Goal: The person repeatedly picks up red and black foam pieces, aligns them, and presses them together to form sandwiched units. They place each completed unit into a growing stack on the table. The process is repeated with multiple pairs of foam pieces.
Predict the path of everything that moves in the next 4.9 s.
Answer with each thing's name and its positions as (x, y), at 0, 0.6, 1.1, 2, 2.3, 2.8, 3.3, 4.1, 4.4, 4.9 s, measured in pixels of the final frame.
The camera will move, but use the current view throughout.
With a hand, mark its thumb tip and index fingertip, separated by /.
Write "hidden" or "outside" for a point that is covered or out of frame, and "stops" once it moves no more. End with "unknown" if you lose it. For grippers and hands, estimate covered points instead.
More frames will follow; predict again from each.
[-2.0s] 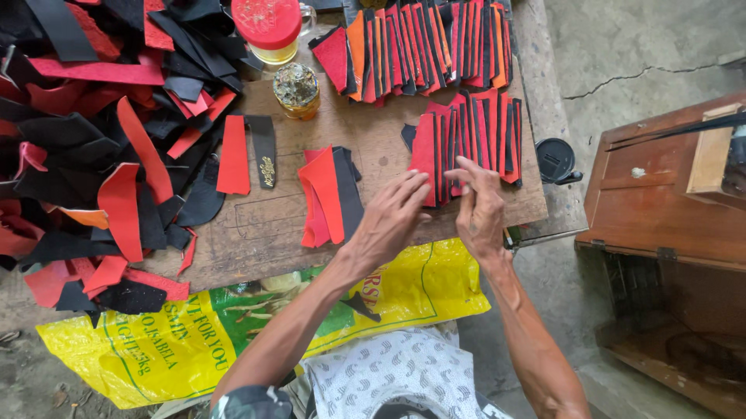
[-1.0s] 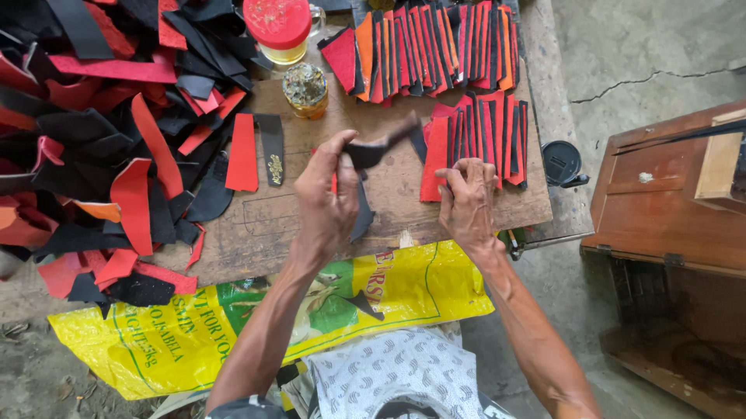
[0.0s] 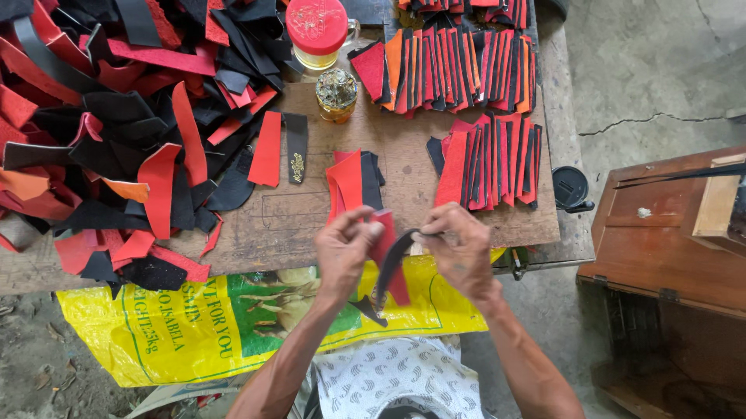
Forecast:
tapered crimson foam piece: (389, 256) (363, 212) (380, 207) (382, 205) (382, 204) stops
tapered black foam strip: (390, 263) (400, 203) (404, 199) (406, 199) stops
left hand: (373, 221)/(366, 204) (367, 220)/(357, 190) (386, 224)/(384, 188) (382, 234)/(383, 184) (387, 235)/(391, 191) (385, 246)/(391, 187) (384, 241)/(384, 180) (392, 245)/(390, 183) stops
right hand: (419, 229)/(429, 221) (424, 231)/(426, 202) (409, 237)/(410, 196) (405, 241)/(410, 193) (405, 240)/(411, 190) (408, 242)/(412, 188) (413, 240)/(419, 186) (411, 242)/(422, 182) (410, 242)/(421, 182) (410, 240)/(417, 187)

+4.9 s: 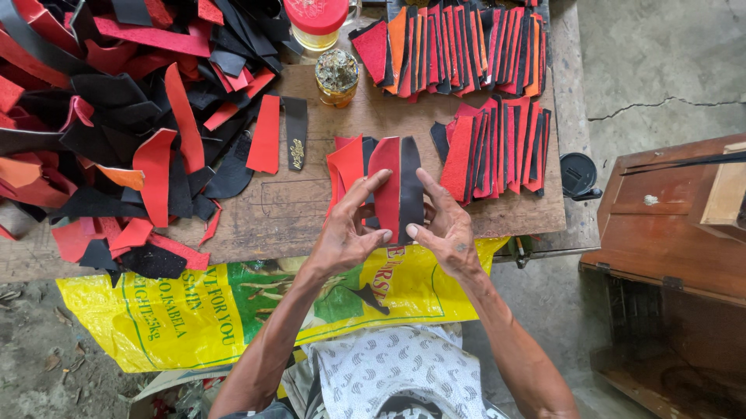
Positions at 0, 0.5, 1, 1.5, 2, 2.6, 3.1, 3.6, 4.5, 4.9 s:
tapered crimson foam piece: (386, 190) (379, 187) (380, 190) (384, 193) (379, 194) (382, 196) (387, 211) (385, 212) (384, 216) (384, 220)
tapered black foam strip: (410, 190) (412, 182) (408, 183) (410, 189) (414, 187) (411, 190) (412, 205) (413, 206) (407, 214) (410, 218)
left hand: (389, 235)/(390, 171) (386, 227)/(379, 166) (383, 228)/(380, 167) (386, 230)/(383, 173) (388, 223)/(375, 173) (389, 228)/(379, 176) (391, 233)/(391, 194) stops
right hand: (410, 231)/(418, 176) (400, 235)/(404, 192) (398, 238)/(399, 195) (402, 235)/(404, 194) (402, 233)/(410, 195) (403, 238)/(408, 200) (408, 233)/(407, 204) stops

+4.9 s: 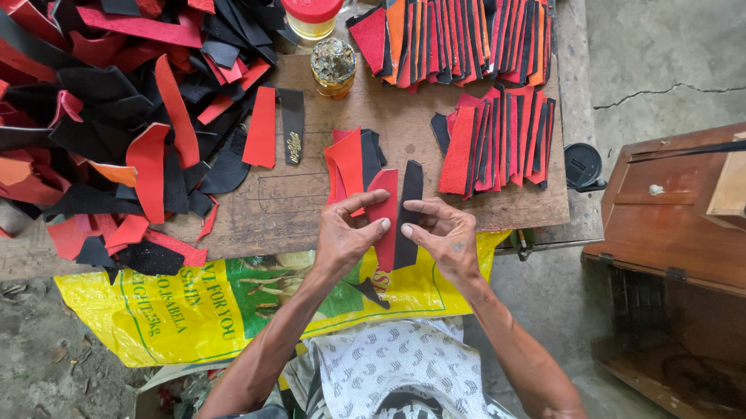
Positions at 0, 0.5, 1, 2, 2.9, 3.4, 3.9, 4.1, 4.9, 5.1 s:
tapered crimson foam piece: (382, 216) (383, 220) (381, 221) (380, 222) (382, 235) (381, 235) (381, 238) (379, 237) (384, 243) (384, 243)
tapered black foam strip: (409, 214) (406, 219) (405, 221) (404, 222) (405, 237) (404, 234) (404, 237) (401, 237) (409, 241) (408, 241)

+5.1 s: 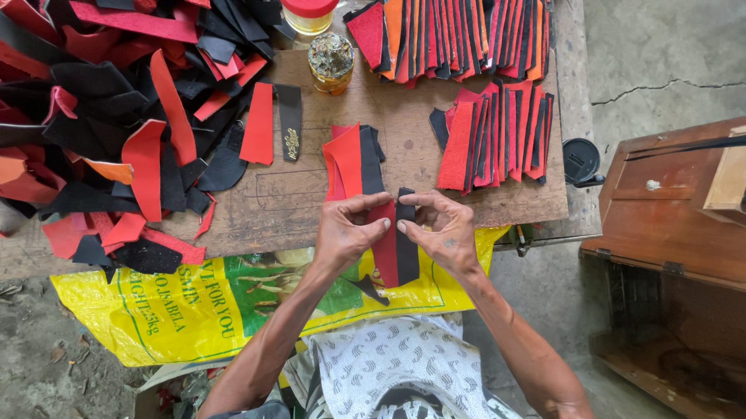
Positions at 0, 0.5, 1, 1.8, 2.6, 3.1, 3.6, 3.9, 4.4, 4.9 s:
tapered crimson foam piece: (384, 241) (382, 244) (382, 245) (385, 250) (385, 250) (386, 251) (381, 257) (378, 266) (384, 263) (383, 262)
tapered black foam strip: (407, 239) (403, 242) (403, 244) (409, 249) (408, 249) (408, 249) (404, 255) (400, 263) (407, 262) (406, 261)
left hand: (389, 221)/(390, 197) (386, 215)/(386, 202) (388, 218)/(388, 206) (388, 217)/(389, 207) (389, 216)/(388, 203) (389, 214)/(390, 204) (393, 219)/(389, 211) (391, 220)/(389, 213) (390, 218)/(387, 207) (388, 220)/(383, 222)
right hand: (400, 225)/(401, 200) (402, 224)/(403, 203) (402, 224)/(401, 204) (407, 224)/(407, 202) (405, 220)/(405, 203) (406, 218)/(406, 207) (406, 221)/(416, 196) (400, 223)/(412, 198) stops

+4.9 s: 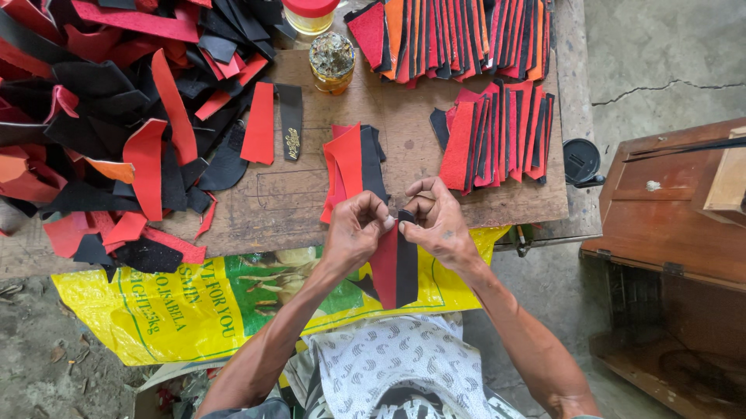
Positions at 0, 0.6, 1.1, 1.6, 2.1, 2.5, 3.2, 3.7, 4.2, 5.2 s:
tapered crimson foam piece: (384, 261) (384, 249) (381, 245) (382, 246) (372, 221) (348, 190) (348, 162) stops
tapered black foam strip: (407, 260) (406, 247) (402, 241) (401, 240) (392, 206) (375, 173) (374, 151) stops
orange-red rectangular foam piece: (456, 144) (456, 144) (456, 144) (456, 144) (456, 144) (456, 144) (456, 144) (456, 144) (465, 132) (450, 125)
left hand: (389, 219)/(384, 220) (385, 207)/(377, 205) (379, 199)/(368, 206) (387, 206)/(369, 193) (378, 171)/(360, 170) (356, 132)/(346, 127) (399, 164)/(401, 151) (466, 184)/(483, 157) (459, 170)/(478, 135) (441, 170)/(453, 148)
right hand: (402, 226)/(410, 192) (401, 220)/(392, 215) (397, 223)/(390, 216) (390, 227)/(386, 224) (388, 235)/(382, 234) (395, 235)/(397, 208) (458, 196)/(455, 180) (510, 165)/(509, 138) (491, 167)/(496, 149) (475, 167)/(482, 145)

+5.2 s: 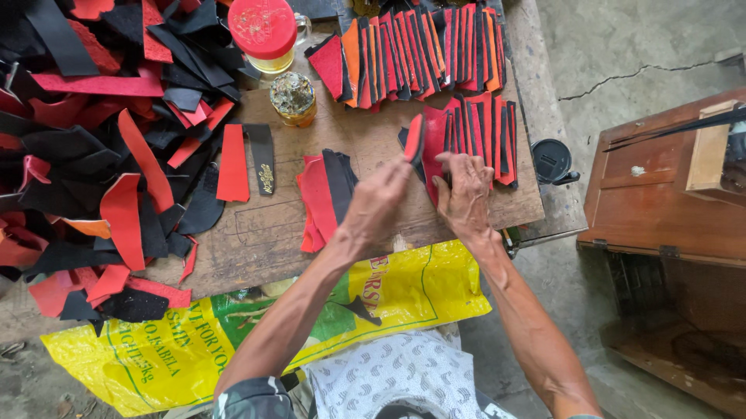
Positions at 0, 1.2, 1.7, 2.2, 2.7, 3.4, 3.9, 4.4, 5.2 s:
orange-red rectangular foam piece: (414, 139) (370, 220) (323, 203) (345, 207) (350, 205) (347, 200) (347, 198) (350, 197) (344, 195)
black rectangular foam strip: (421, 144) (357, 268) (409, 186) (369, 207) (367, 207) (370, 200) stops
left hand: (401, 186)/(410, 163) (347, 226)/(359, 230) (312, 210)/(291, 172) (342, 243)/(332, 190) (348, 247)/(334, 186) (350, 250)/(335, 184) (348, 249)/(333, 182) (356, 248)/(354, 198) (350, 249)/(335, 187)
right hand: (436, 178)/(439, 158) (368, 248)/(377, 230) (425, 224)/(427, 192) (377, 237)/(371, 218) (368, 243)/(377, 205) (369, 241)/(372, 199) (368, 241)/(371, 198) (370, 241)/(369, 206) (366, 246)/(370, 201)

